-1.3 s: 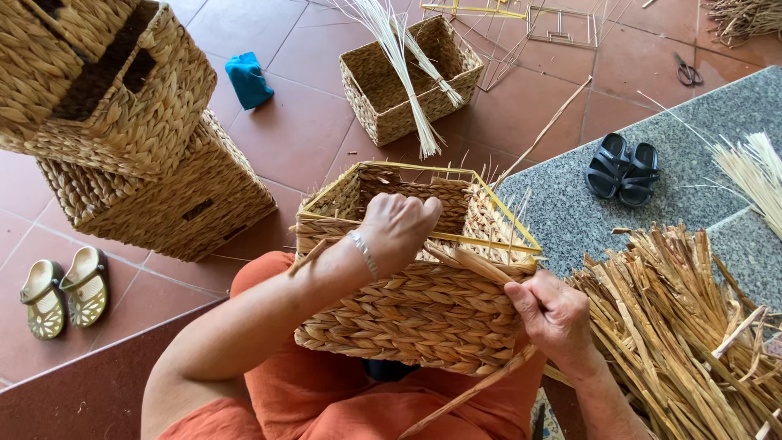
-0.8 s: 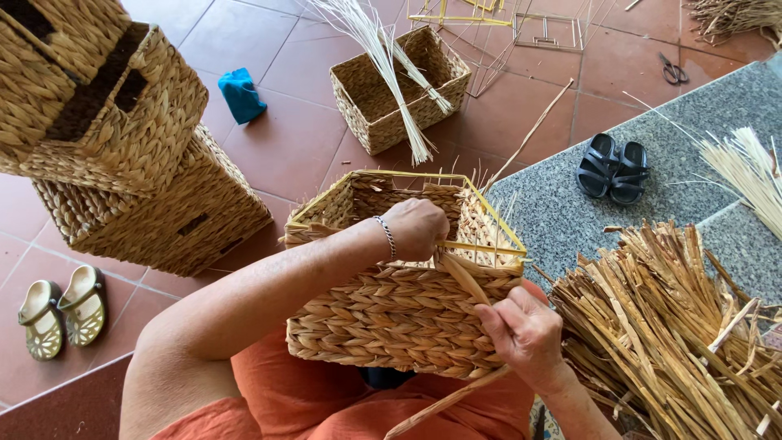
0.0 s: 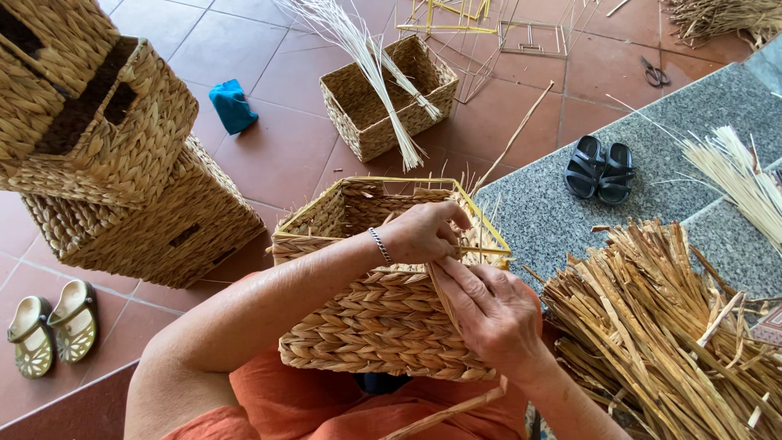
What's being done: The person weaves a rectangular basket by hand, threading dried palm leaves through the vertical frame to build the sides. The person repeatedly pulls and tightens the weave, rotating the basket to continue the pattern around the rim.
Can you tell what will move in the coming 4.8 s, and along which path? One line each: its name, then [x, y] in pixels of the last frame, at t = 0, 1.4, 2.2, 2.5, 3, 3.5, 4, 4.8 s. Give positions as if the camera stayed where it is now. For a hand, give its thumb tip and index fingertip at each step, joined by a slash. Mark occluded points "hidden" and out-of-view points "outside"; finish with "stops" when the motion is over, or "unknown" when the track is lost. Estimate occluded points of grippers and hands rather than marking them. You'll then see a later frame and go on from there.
long dried palm leaf strand: [489, 367] [514, 376] [522, 380] [514, 384] [577, 322] [493, 352] [505, 358] [522, 372]
short dried palm leaf strand: hidden [520, 227] [534, 186] [595, 302] [543, 286] [494, 272] [490, 259] [485, 270]
left hand: [453, 253]/[463, 228] [438, 258]/[433, 256] [442, 243]/[460, 224] [440, 300]/[453, 260] [471, 262]/[469, 250] [467, 278]/[474, 255] [464, 271]/[468, 247] [456, 250]/[451, 239]
right hand: [455, 296]/[447, 275] [470, 264]/[466, 261] [463, 257]/[462, 251] [497, 293]/[501, 284] [452, 325]/[459, 313] [511, 265]/[521, 264] [498, 257]/[505, 252] [468, 313]/[493, 299]

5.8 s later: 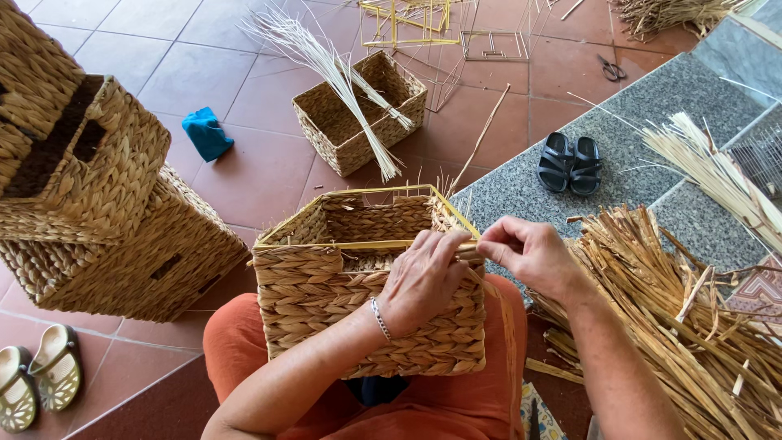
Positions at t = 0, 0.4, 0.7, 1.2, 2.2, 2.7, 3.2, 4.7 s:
unfinished woven basket with yellow wire rim: [369, 281] [365, 280] [365, 274] [371, 256] [372, 263] [370, 265] stops
long dried palm leaf strand: [508, 330] [503, 330] [509, 331] [507, 330] [510, 337] [507, 345] [499, 330] [481, 295]
short dried palm leaf strand: [470, 248] [464, 260] [470, 257] [493, 264] hidden hidden hidden hidden
dried palm leaf strand: hidden hidden hidden hidden [476, 258] [465, 260] [512, 270] [485, 271]
left hand: [462, 266]/[464, 236] [451, 256]/[444, 253] [456, 255]/[446, 246] [439, 258]/[439, 250] [436, 285]/[446, 269] [453, 272]/[455, 270] [455, 259]/[460, 244] [455, 266]/[450, 258]
right hand: [479, 249]/[482, 245] [470, 259]/[479, 264] [489, 269]/[488, 268] [561, 263]/[566, 261] [471, 270]/[493, 266] [462, 264]/[482, 269] [496, 361]/[499, 346] [498, 262]/[490, 257]

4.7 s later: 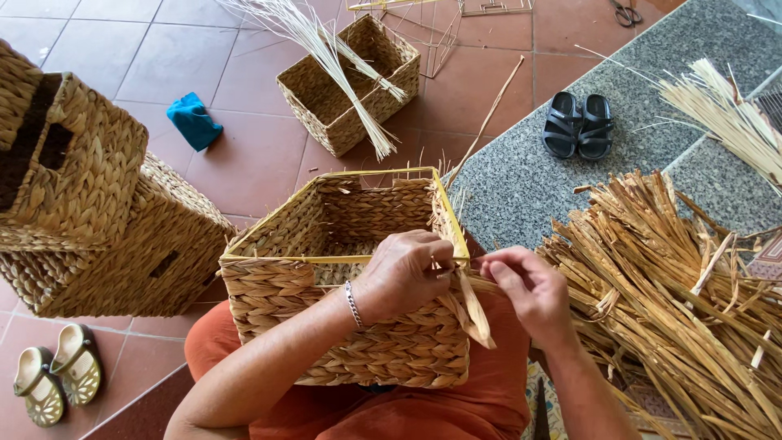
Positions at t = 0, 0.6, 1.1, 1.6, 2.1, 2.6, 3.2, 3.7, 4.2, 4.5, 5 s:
unfinished woven basket with yellow wire rim: [347, 279] [349, 277] [350, 268] [349, 269] [354, 274] [344, 281] [347, 282] [302, 276] [303, 284] [369, 256] [417, 256]
long dried palm leaf strand: [474, 308] [471, 300] [486, 281] [490, 285] [522, 316] [515, 309] [513, 279] [442, 257] [351, 275] [360, 285] [397, 308]
dried palm leaf strand: [479, 279] [477, 266] [484, 245] [507, 233] [563, 283] [526, 268] [497, 259] [422, 138] hidden hidden hidden
left hand: [444, 276]/[438, 269] [455, 273]/[471, 251] [443, 315]/[474, 266] [436, 274]/[462, 258] [455, 270]/[457, 222] [447, 272]/[459, 229] [469, 256]/[465, 241] [364, 240]/[350, 224] [233, 283]/[222, 276] [227, 275]/[218, 264] [290, 264]/[291, 258]
right hand: [493, 267]/[485, 261] [472, 262]/[464, 258] [507, 235]/[504, 236] [516, 222]/[514, 220] [604, 263]/[604, 258] [632, 276]/[655, 264] [514, 255]/[513, 249] [479, 205]/[462, 217] [422, 197]/[421, 203] [489, 191]/[493, 191] [508, 217]/[520, 209]

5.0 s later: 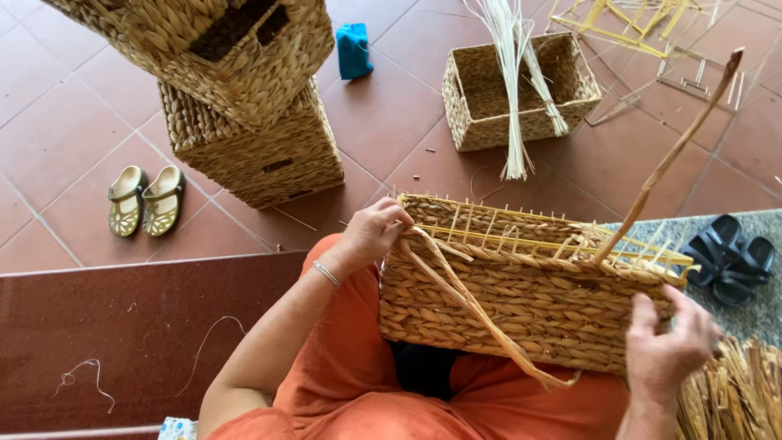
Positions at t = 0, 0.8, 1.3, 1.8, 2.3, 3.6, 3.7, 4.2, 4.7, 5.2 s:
unfinished woven basket with yellow wire rim: [525, 284] [513, 278] [515, 275] [512, 268] [513, 267] [514, 265] [512, 262] [515, 263] stops
long dried palm leaf strand: [483, 320] [465, 330] [445, 320] [455, 331] [494, 330] [523, 290] [521, 281] [475, 265] [469, 247] [500, 272]
left hand: [403, 225]/[408, 220] [417, 256]/[411, 239] [408, 250]/[410, 240] [422, 234]/[429, 220] [415, 254]/[438, 231] [444, 229]/[447, 226] [437, 233]/[449, 226] [448, 247]/[455, 226] [444, 232]/[443, 228] [449, 225]/[455, 223]
right hand: [633, 297]/[652, 297] [437, 237]/[432, 231] [428, 240]/[449, 241] [428, 261]/[444, 248] [450, 243]/[455, 238] [447, 268]/[458, 247] [452, 262]/[457, 246] [463, 237]/[460, 228] [459, 240]/[472, 244] [532, 256]/[550, 256]

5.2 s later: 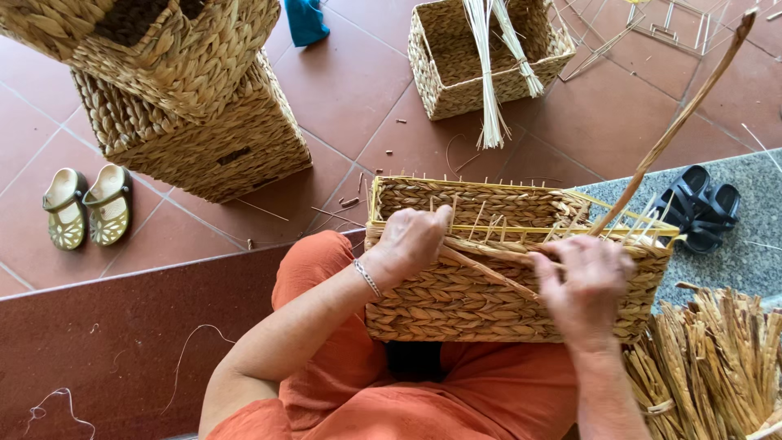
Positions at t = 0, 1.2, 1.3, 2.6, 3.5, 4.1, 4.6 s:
long dried palm leaf strand: [489, 271] [482, 268] [487, 254] [492, 267] [532, 282] [507, 258] [554, 284]
left hand: [432, 225]/[438, 222] [451, 226]/[451, 214] [453, 226]/[459, 194] [465, 238]/[464, 234] [493, 258]/[491, 233] [476, 235]/[475, 234] [477, 234]/[477, 223]
right hand: [523, 256]/[542, 255] [483, 249]/[497, 252] [481, 264]/[499, 248] [489, 245]/[509, 247] [530, 232]/[535, 229] [508, 238]/[528, 246] [662, 335]/[663, 334]

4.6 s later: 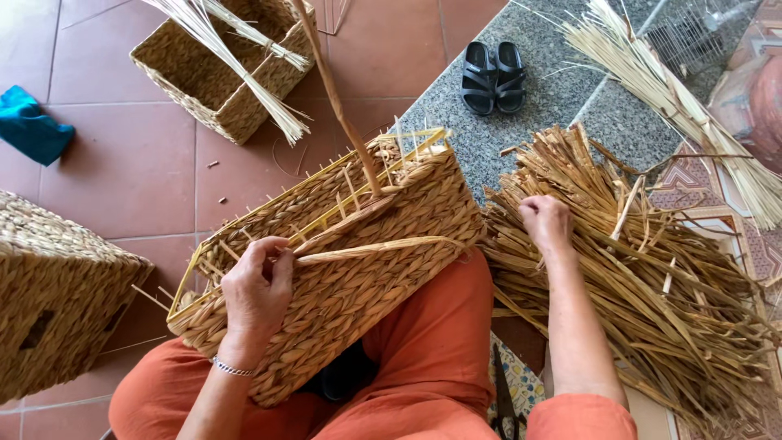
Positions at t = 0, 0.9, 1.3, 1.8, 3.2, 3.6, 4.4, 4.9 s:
unfinished woven basket with yellow wire rim: [332, 263] [330, 263] [328, 263] [328, 255] [338, 255] [339, 258] [343, 251] [345, 250]
long dried palm leaf strand: [385, 246] [382, 241] [377, 246] [395, 224] hidden hidden hidden hidden
wide-ended dried palm leaf strand: hidden [516, 195] [507, 182] [412, 250] [338, 237] [339, 241] [416, 253] [428, 234]
left hand: [290, 252]/[282, 243] [288, 251]/[281, 240] [288, 259]/[283, 253] [293, 272]/[291, 268] [320, 252]/[307, 246] [310, 261]/[307, 247] [306, 228]/[302, 227] [311, 226]/[308, 226]
right hand: [523, 206]/[524, 204] [512, 201]/[517, 205] [499, 173]/[508, 169] [299, 254]/[305, 246] [320, 220]/[324, 213] [324, 231]/[349, 217] [434, 205]/[449, 187] [508, 230]/[508, 230]

